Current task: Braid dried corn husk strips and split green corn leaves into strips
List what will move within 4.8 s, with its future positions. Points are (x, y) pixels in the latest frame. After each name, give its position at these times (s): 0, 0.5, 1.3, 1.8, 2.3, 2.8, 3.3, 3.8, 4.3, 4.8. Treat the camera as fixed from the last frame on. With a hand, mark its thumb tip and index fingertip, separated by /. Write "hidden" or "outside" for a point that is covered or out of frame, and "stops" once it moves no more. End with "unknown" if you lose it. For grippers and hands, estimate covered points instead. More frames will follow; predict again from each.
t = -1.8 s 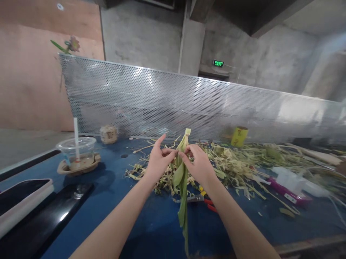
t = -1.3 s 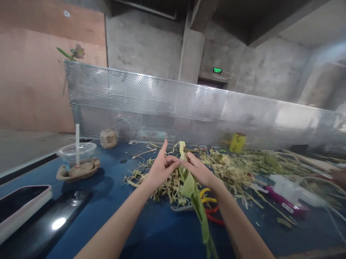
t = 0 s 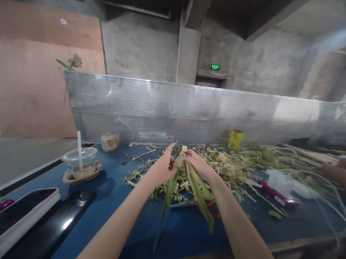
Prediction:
green corn husk with stem stub: (195, 180) (206, 174) (241, 193) (248, 208) (280, 189) (213, 182) (176, 165) (189, 165) (182, 163) (190, 153)
long green corn leaf: (170, 193) hidden hidden (162, 175) (158, 142) (159, 147) stops
left hand: (175, 166)/(173, 142) (178, 149)/(174, 127) (188, 163)/(191, 131) (189, 173)/(195, 133) (161, 133)/(156, 112) (197, 143)/(181, 123) (188, 146)/(182, 123) (185, 141)/(179, 120) (179, 144)/(179, 124) (176, 146)/(183, 128)
right hand: (183, 158)/(182, 153) (179, 147)/(187, 152) (198, 168)/(203, 173) (196, 178)/(201, 183) (245, 148)/(256, 164) (203, 142)/(208, 149) (198, 132)/(202, 146) (190, 149)/(187, 148) (181, 141)/(190, 145) (187, 148)/(186, 140)

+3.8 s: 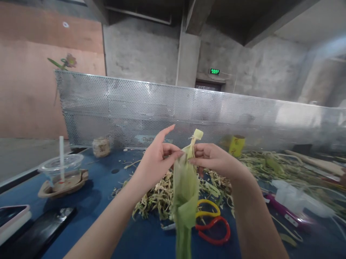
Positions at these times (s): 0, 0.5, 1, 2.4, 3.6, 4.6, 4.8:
green corn husk with stem stub: (187, 183) (178, 178) (188, 165) (244, 157) (191, 161) (220, 178) (209, 172)
long green corn leaf: hidden hidden (152, 192) hidden (147, 200) (193, 176) (192, 168)
left hand: (182, 152)/(175, 126) (175, 154)/(175, 130) (172, 156)/(180, 135) unknown
right hand: (188, 163)/(184, 161) (177, 152)/(188, 156) (184, 159)/(184, 149) (232, 145)/(225, 138) (187, 160)/(194, 162) (223, 183)/(239, 193) (211, 173)/(218, 178)

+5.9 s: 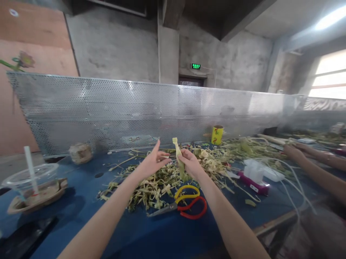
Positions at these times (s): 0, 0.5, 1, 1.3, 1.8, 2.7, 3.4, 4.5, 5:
green corn husk with stem stub: (180, 158) (169, 167) (176, 157) (171, 155) (175, 165) (222, 137) hidden hidden hidden
long green corn leaf with pale base: hidden hidden hidden hidden hidden (132, 137) (139, 151) (123, 153) (129, 152)
left hand: (169, 158)/(158, 139) (173, 162)/(163, 137) (169, 159)/(160, 134) (169, 158)/(162, 131) (168, 161)/(170, 136) (143, 136)/(103, 100) (139, 138)/(116, 113) (90, 125)/(82, 116) (112, 135)/(109, 118)
right hand: (178, 154)/(178, 155) (173, 160)/(173, 149) (178, 160)/(177, 154) (178, 160)/(172, 155) (174, 165)/(170, 167) (216, 142)/(220, 138) (141, 166)/(136, 167) (155, 166)/(153, 164) (155, 177)/(152, 162)

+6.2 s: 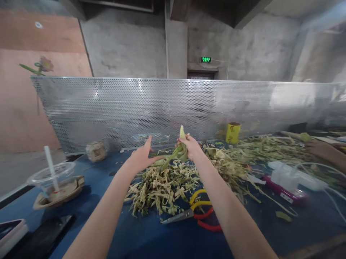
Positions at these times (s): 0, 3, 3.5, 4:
long green corn leaf: (172, 155) (123, 136) (94, 134) (62, 131)
long green corn leaf: (169, 161) (124, 133) (94, 130) (63, 128)
long green corn leaf with pale base: (182, 144) (101, 129) (78, 127) (53, 126)
left hand: (161, 160)/(154, 139) (106, 134)/(94, 118) unknown
right hand: (177, 140)/(178, 137) (119, 126)/(117, 122) unknown

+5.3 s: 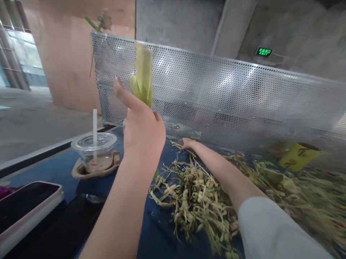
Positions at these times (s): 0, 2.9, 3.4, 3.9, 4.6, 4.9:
long green corn leaf: (141, 97) (150, 138) (159, 166) (211, 167) (213, 143) hidden
long green corn leaf: (138, 94) (148, 137) (157, 166) (211, 169) (217, 144) hidden
long green corn leaf with pale base: (144, 86) (149, 126) (159, 155) (215, 157) (205, 134) (209, 136)
pile of dried corn husk strips: (192, 198) (228, 208) (220, 209) outside stops
left hand: (154, 114)/(121, 76) (164, 125)/(148, 97) (173, 154)/(170, 137) (221, 167)/(209, 134) (210, 142)/(193, 109) (206, 144)/(196, 110)

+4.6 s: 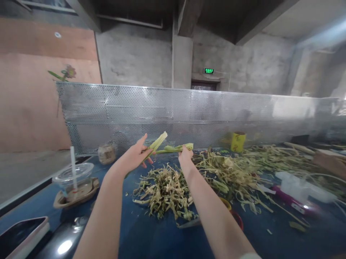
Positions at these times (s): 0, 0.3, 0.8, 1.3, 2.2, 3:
long green corn leaf: (176, 149) hidden hidden hidden (176, 168) (176, 168)
long green corn leaf: (177, 149) hidden hidden hidden (164, 172) (164, 172)
long green corn leaf with pale base: (154, 146) (156, 147) (169, 149) (168, 194) (177, 204) (174, 202)
left hand: (154, 150)/(146, 132) (153, 152)/(147, 132) (165, 155)/(157, 132) (168, 175)/(156, 152) (175, 190)/(153, 166) (172, 188)/(149, 166)

